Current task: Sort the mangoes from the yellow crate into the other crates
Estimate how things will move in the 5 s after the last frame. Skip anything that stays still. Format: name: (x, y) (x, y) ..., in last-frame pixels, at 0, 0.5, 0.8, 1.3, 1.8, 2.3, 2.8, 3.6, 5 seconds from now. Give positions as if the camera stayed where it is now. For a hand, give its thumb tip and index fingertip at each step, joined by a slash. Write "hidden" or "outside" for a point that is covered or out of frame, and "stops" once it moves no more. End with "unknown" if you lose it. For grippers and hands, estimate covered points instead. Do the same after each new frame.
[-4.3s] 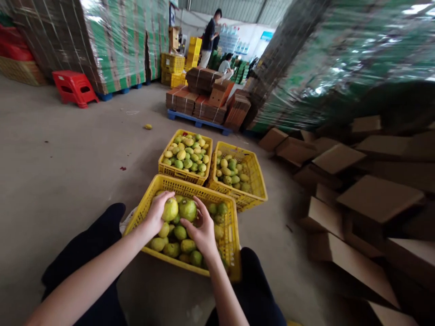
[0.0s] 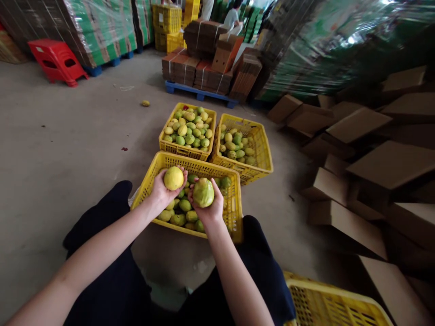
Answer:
yellow mango: (173, 178) (181, 171) (180, 170) (191, 174) (192, 176) (189, 167) (186, 166) (188, 169) hidden
green ridged mango: (203, 192) (204, 185) (203, 183) (221, 180) (216, 182) (213, 175) (206, 172) (206, 180) (262, 211)
left hand: (171, 170)/(176, 163) (173, 165)/(182, 161) (172, 165)/(184, 161) (193, 183)/(182, 165) (195, 186)/(195, 175) (186, 171)/(180, 163) (180, 161)/(180, 160) (183, 164)/(185, 165) (206, 154)/(207, 145)
right hand: (208, 178)/(202, 177) (208, 177)/(207, 177) (211, 175)/(202, 177) (209, 188)/(231, 169) (217, 189)/(219, 174) (206, 190)/(222, 171) (213, 177)/(211, 164) (216, 176)/(211, 179) (267, 200)/(256, 199)

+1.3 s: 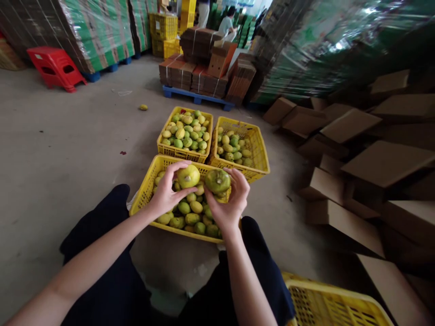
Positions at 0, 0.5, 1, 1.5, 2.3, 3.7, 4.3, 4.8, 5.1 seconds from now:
yellow mango: (188, 176) (190, 178) (186, 169) (184, 168) (186, 171) hidden hidden hidden hidden
green ridged mango: (217, 181) (213, 183) (210, 176) (203, 174) (203, 181) (260, 211) (246, 208) (221, 186) hidden
left hand: (191, 185)/(179, 167) (193, 187)/(193, 177) (183, 173)/(177, 165) (178, 164)/(178, 162) (181, 167)/(183, 168) (204, 156)/(204, 147) (189, 184)/(191, 173) (177, 217)/(175, 212) (175, 218)/(174, 221)
right hand: (207, 189)/(227, 170) (214, 190)/(216, 175) (204, 191)/(219, 173) (211, 178)/(208, 166) (213, 177)/(208, 180) (264, 200)/(253, 199) (253, 192)/(245, 196) (229, 170)/(222, 170) (249, 168)/(245, 164)

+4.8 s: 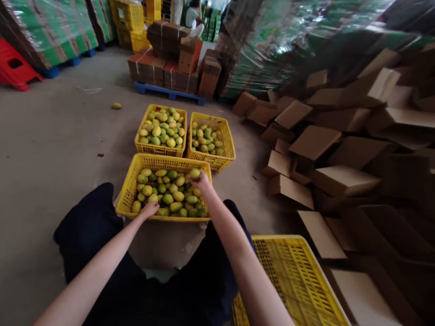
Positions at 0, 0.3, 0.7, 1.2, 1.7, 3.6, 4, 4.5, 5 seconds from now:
bumpy green mango with a brownish side: hidden hidden hidden hidden hidden (229, 183) (222, 178) (192, 165) (178, 177)
light green mango: hidden hidden hidden hidden hidden hidden (178, 182) (158, 164) (153, 179)
left hand: (163, 207)/(160, 204) (161, 208)/(160, 211) (151, 203)/(151, 199) (168, 199)/(167, 199) (160, 205)/(164, 196) (174, 203)/(172, 198) (175, 175)/(176, 176) (153, 159)/(167, 157) (151, 167)/(162, 172)
right hand: (200, 159)/(195, 160) (216, 156)/(213, 153) (203, 165)/(201, 165) (218, 170)/(219, 170) (220, 171)/(220, 172) (235, 172)/(228, 172) (226, 165)/(220, 166) (199, 160)/(193, 161) (170, 187)/(184, 167)

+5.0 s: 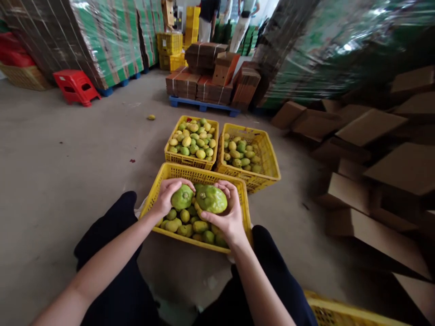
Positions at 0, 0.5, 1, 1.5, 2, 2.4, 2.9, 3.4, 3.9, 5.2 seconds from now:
bumpy green mango with a brownish side: (212, 199) (207, 198) (212, 194) (219, 195) (215, 199) (217, 193) (216, 195) (216, 201) (219, 193) (230, 197)
light green mango: (181, 197) (182, 193) (188, 193) (189, 186) (181, 183) (185, 190) (182, 181) (187, 187) (183, 190) (187, 185)
left hand: (181, 182)/(192, 190) (180, 180)/(189, 185) (186, 179)/(193, 179) (185, 178)/(193, 177) (180, 176)/(187, 168) (184, 181)/(188, 171) (174, 173)/(179, 171) (185, 177)/(191, 174) (183, 173)/(188, 176) (183, 175)/(187, 164)
right hand: (202, 211)/(219, 187) (195, 210)/(216, 188) (208, 190)/(212, 185) (221, 184)/(208, 188) (218, 183)/(214, 189) (224, 183)/(225, 180) (227, 183)/(219, 185) (218, 186)/(214, 188) (217, 198)/(222, 180) (239, 187)/(236, 184)

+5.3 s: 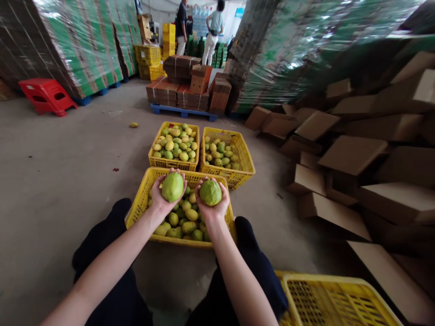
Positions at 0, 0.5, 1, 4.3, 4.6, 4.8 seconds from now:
bumpy green mango with a brownish side: (210, 192) (211, 208) (209, 192) hidden hidden hidden
light green mango: (173, 187) (174, 198) (174, 186) hidden hidden hidden
left hand: (168, 176)/(172, 166) (169, 174)/(169, 182) (169, 177)/(172, 168) (180, 203)/(176, 201) unknown
right hand: (216, 180)/(214, 179) (215, 187)/(206, 198) (217, 181)/(211, 176) (229, 200)/(229, 197) (227, 200)/(227, 199) (221, 196)/(219, 197)

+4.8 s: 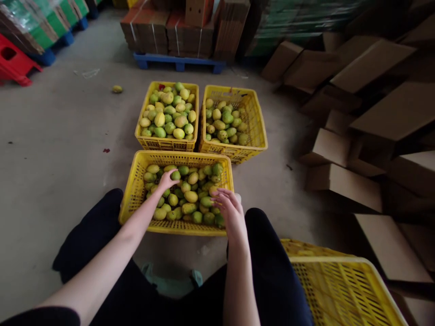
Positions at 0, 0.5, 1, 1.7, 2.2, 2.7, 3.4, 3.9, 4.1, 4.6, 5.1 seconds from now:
round green mango: (175, 175) (216, 213) (256, 221) (258, 220) (219, 213) (192, 189) (207, 189) (209, 187) (209, 186) (207, 187) (198, 188)
wrinkled yellow-green mango: hidden hidden hidden hidden (177, 198) (148, 180) (177, 186) (178, 184) (178, 184) (179, 185) (175, 180)
left hand: (181, 179)/(180, 172) (179, 182)/(181, 178) (204, 208)/(202, 204) (183, 216)/(184, 205) (173, 206)/(179, 189) (160, 194)/(152, 167) (188, 202)/(179, 167) (190, 200)/(182, 166) (190, 199)/(182, 166) (186, 195)/(183, 166) (172, 163)/(185, 171)
right hand: (220, 193)/(218, 190) (225, 194)/(214, 193) (272, 208)/(256, 203) (275, 210)/(259, 204) (224, 221)/(221, 197) (176, 201)/(191, 172) (191, 195)/(210, 173) (193, 192)/(210, 171) (193, 193)/(210, 171) (201, 189)/(207, 173) (196, 183)/(204, 177)

